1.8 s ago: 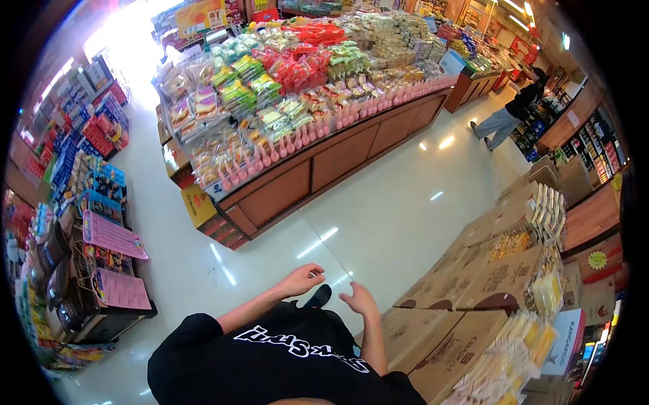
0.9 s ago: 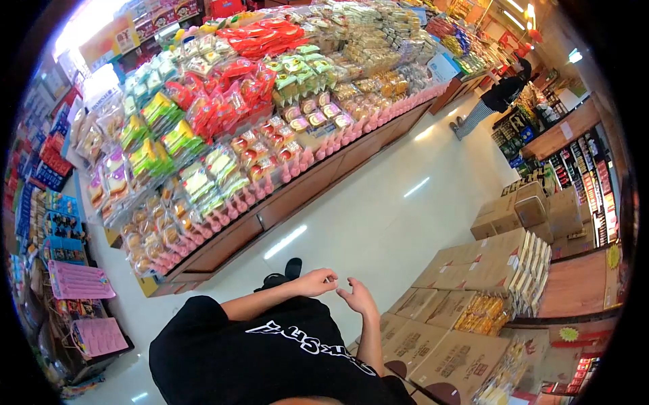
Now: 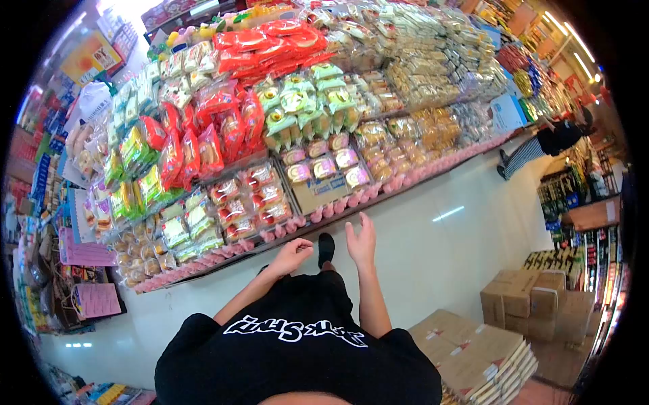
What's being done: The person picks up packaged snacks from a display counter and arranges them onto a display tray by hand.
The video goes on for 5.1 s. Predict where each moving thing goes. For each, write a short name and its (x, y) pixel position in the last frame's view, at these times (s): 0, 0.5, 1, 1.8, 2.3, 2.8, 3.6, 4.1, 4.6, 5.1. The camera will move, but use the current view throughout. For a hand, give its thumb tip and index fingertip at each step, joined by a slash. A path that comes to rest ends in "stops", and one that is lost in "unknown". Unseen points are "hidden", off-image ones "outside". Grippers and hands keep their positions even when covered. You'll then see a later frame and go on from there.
swiss roll cake in clear and pink wrapper: (356, 177) (352, 170) (352, 172) (346, 167) (246, 222) (174, 331) (128, 370) (143, 404) outside outside
left hand: (311, 251)/(311, 247) (345, 181)/(344, 185) (357, 171)/(355, 176) (350, 173)/(343, 168) (251, 244)/(229, 235) (184, 339)/(176, 339) (132, 376)/(131, 379) outside outside outside
right hand: (350, 224)/(362, 213) (349, 166)/(358, 158) (353, 171)/(362, 163) (354, 160)/(360, 153) (241, 226)/(252, 205) (171, 341)/(164, 327) (125, 376)/(120, 368) outside outside outside

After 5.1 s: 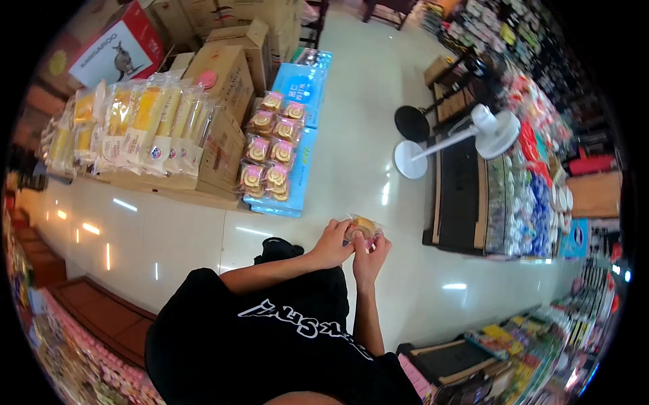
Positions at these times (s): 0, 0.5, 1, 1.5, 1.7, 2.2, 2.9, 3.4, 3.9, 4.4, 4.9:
swiss roll cake in clear and pink wrapper: (363, 229) (397, 167) (374, 134) (329, 97) (313, 105) (291, 110) (291, 107) (293, 110) (293, 110) (293, 110) hidden
left hand: (355, 244)/(350, 221) (401, 181)/(389, 164) (379, 141)/(368, 133) (332, 96)/(324, 96) (315, 102)/(309, 105) (297, 100)/(286, 107) (304, 97)/(292, 103) (328, 124)/(323, 136) (346, 163)/(341, 171) (396, 264)/(391, 269) (385, 280)/(381, 282)
right hand: (359, 234)/(375, 227) (405, 167)/(412, 158) (383, 129)/(385, 119) (333, 90)/(330, 82) (316, 98)/(311, 91) (296, 102)/(291, 99) (288, 93)/(283, 88) (299, 99)/(288, 95) (358, 164)/(338, 168) (383, 244)/(362, 249) (381, 274)/(365, 283)

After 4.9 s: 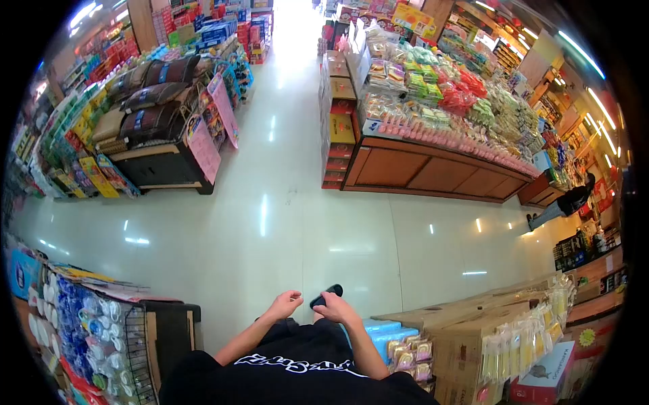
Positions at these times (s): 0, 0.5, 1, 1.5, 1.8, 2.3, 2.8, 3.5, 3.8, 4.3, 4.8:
left hand: (302, 299)/(299, 294) (362, 230)/(357, 227) (394, 199)/(390, 200) (407, 160)/(404, 162) (413, 157)/(409, 159) (450, 158)/(446, 160) (467, 160)/(463, 161) (476, 146)/(473, 148) (482, 147)/(478, 149) (495, 155)/(491, 156) (486, 146)/(481, 147)
right hand: (316, 308)/(323, 295) (381, 251)/(386, 242) (406, 214)/(409, 211) (421, 171)/(426, 172) (426, 169)/(430, 170) (460, 170)/(463, 172) (472, 175)/(474, 178) (482, 151)/(484, 155) (485, 155)/(486, 158) (499, 162)/(498, 163) (494, 153)/(493, 152)

